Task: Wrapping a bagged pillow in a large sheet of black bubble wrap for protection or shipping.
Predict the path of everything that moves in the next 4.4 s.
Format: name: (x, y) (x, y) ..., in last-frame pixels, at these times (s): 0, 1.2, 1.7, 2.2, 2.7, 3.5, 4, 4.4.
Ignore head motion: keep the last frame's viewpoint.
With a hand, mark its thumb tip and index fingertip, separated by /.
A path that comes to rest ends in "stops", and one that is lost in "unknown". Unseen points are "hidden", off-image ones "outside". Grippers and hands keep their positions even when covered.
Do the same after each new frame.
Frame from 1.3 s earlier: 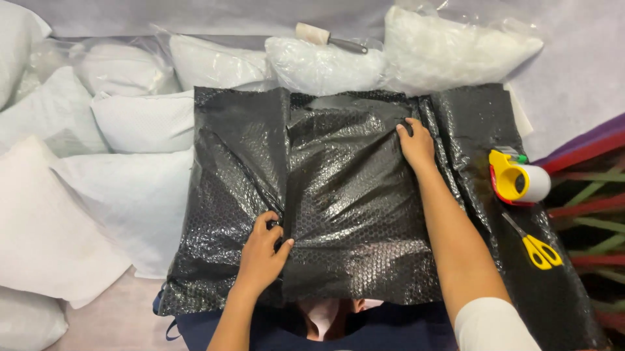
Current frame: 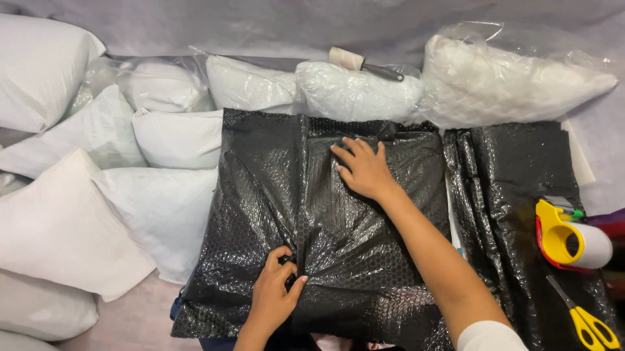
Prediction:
black bubble wrap sheet folded around a pillow: (317, 224) (329, 281) (328, 279) (318, 260) (321, 259) (339, 254) (333, 254) (332, 260)
left hand: (304, 280)/(294, 281) (293, 331)/(288, 305) outside outside outside outside outside outside
right hand: (340, 168)/(335, 147) (315, 309)/(316, 284) (322, 285)/(331, 293) (329, 269)/(333, 284) outside outside outside outside

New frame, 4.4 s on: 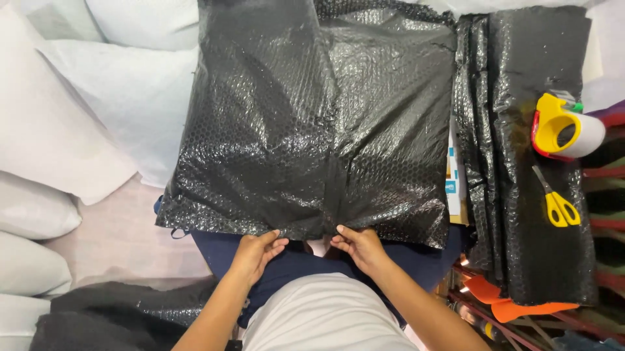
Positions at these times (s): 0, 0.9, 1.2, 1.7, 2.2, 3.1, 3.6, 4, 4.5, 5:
black bubble wrap sheet folded around a pillow: (320, 119) (316, 110) (311, 109) (310, 114) (314, 108) (315, 104) (314, 117) (311, 124) (314, 124) (322, 128)
left hand: (278, 233)/(278, 238) (334, 152)/(325, 113) (333, 150)/(326, 112) (333, 148)/(326, 111) (335, 150)/(326, 109) (333, 144)/(317, 105) (291, 160)/(276, 124) (238, 161)/(220, 127) (235, 168)/(188, 144) (291, 177)/(281, 141)
right hand: (341, 229)/(340, 228) (341, 233)/(337, 237) (328, 184)/(331, 199) (312, 21)/(333, 11) (312, 7)/(323, 1) (346, 147)/(349, 127) (331, 182)/(337, 153) (360, 188)/(378, 157) (365, 201)/(402, 163) (362, 199)/(384, 164)

